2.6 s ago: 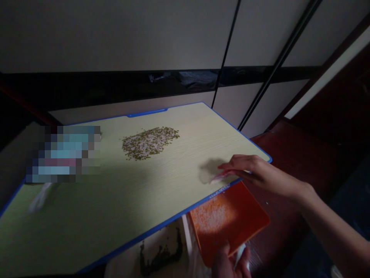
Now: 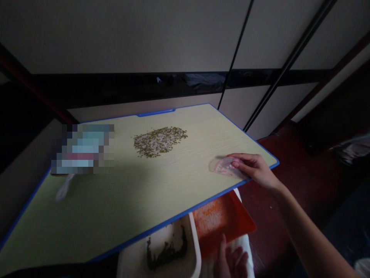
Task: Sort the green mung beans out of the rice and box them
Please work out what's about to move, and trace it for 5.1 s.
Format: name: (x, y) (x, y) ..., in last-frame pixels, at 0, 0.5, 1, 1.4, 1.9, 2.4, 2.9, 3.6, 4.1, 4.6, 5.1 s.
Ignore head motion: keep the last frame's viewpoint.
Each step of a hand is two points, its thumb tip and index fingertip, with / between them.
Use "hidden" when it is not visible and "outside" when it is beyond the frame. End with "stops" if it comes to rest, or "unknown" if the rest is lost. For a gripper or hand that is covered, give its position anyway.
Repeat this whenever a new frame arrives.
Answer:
clear pink plastic protractor: (230, 168) (229, 168) (211, 154) (197, 130) (196, 128) (192, 127) (192, 129) (193, 131) (191, 132) (183, 139) (180, 148)
right hand: (231, 164)/(226, 159) (231, 164)/(227, 160) (214, 148)/(210, 148) (197, 126)/(196, 124) (196, 126)/(196, 122) (192, 126)/(191, 123) (192, 128)/(191, 126) (195, 132)/(193, 129) (189, 132)/(188, 130) (183, 138)/(181, 136) (180, 146)/(177, 143)

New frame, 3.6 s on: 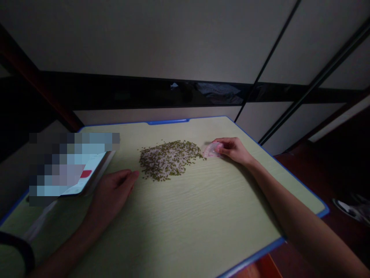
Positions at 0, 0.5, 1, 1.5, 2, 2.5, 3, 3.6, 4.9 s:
clear pink plastic protractor: (213, 149) (210, 150) (201, 159) (197, 171) (184, 187) (209, 175) (220, 189) (183, 208) (183, 236)
small bunch of green mung beans: hidden hidden hidden hidden (191, 197) (198, 201) (198, 201) (179, 220) (173, 238)
right hand: (215, 151)/(211, 146) (209, 151)/(207, 147) (202, 158)/(198, 154) (198, 170)/(194, 164) (188, 187)/(182, 179) (211, 175)/(216, 169) (222, 188)/(234, 202) (187, 204)/(197, 216) (191, 219)/(199, 246)

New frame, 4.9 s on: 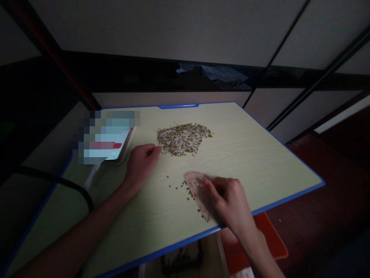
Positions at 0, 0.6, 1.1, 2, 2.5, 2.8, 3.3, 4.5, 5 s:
clear pink plastic protractor: (198, 193) (179, 160) (171, 185) (205, 190) (192, 205) (184, 211) (186, 228) (153, 258) (175, 231)
small bunch of green mung beans: (190, 195) (184, 195) (183, 196) (191, 213) (189, 218) (187, 226) (183, 244) hidden hidden
right hand: (205, 181)/(212, 200) (185, 154)/(185, 158) (170, 176)/(167, 178) (207, 181)/(208, 185) (194, 194)/(196, 198) (186, 202)/(184, 203) (184, 218)/(179, 221) (147, 249)/(141, 255) (174, 217)/(171, 219)

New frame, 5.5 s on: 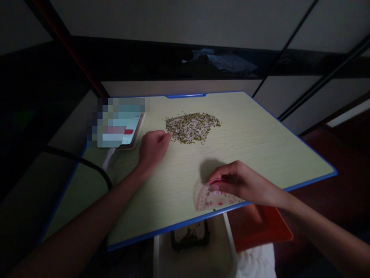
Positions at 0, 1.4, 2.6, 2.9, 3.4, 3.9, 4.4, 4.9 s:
clear pink plastic protractor: (213, 198) (227, 116) (229, 125) (232, 129) (230, 131) (225, 145) (209, 170) (201, 197)
right hand: (211, 189)/(210, 193) (232, 110)/(228, 112) (232, 119)/(227, 120) (232, 123)/(229, 126) (230, 126)/(227, 129) (228, 139)/(225, 145) (212, 163)/(206, 167) (203, 189)/(196, 193)

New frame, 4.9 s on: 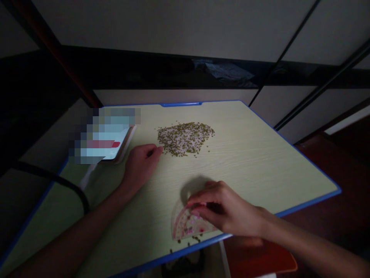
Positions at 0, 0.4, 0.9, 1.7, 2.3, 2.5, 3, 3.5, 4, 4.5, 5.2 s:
clear pink plastic protractor: (191, 224) (188, 235) (188, 235) (184, 238) (226, 140) (223, 146) (221, 140) (218, 144) (230, 170) (253, 200) (260, 207)
right hand: (194, 215)/(186, 218) (191, 224)/(182, 225) (190, 225)/(179, 227) (187, 232)/(179, 230) (227, 133)/(226, 135) (225, 138)/(224, 140) (223, 135)/(218, 137) (219, 139)/(212, 142) (228, 163)/(221, 164) (250, 191)/(242, 192) (257, 196)/(249, 197)

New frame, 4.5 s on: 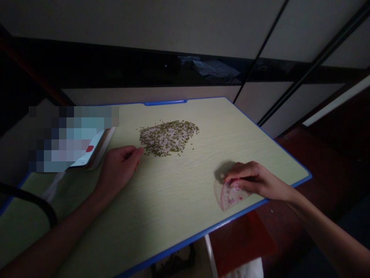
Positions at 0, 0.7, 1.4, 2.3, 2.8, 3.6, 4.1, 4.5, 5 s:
clear pink plastic protractor: (234, 195) (240, 201) (238, 197) (205, 123) (210, 127) (208, 132) (200, 137) (194, 144) (196, 149)
right hand: (231, 186)/(224, 188) (238, 191)/(230, 192) (236, 186)/(230, 186) (207, 118)/(205, 120) (212, 121)/(209, 123) (211, 127)/(209, 131) (202, 130)/(201, 134) (197, 137)/(193, 139) (195, 142)/(192, 142)

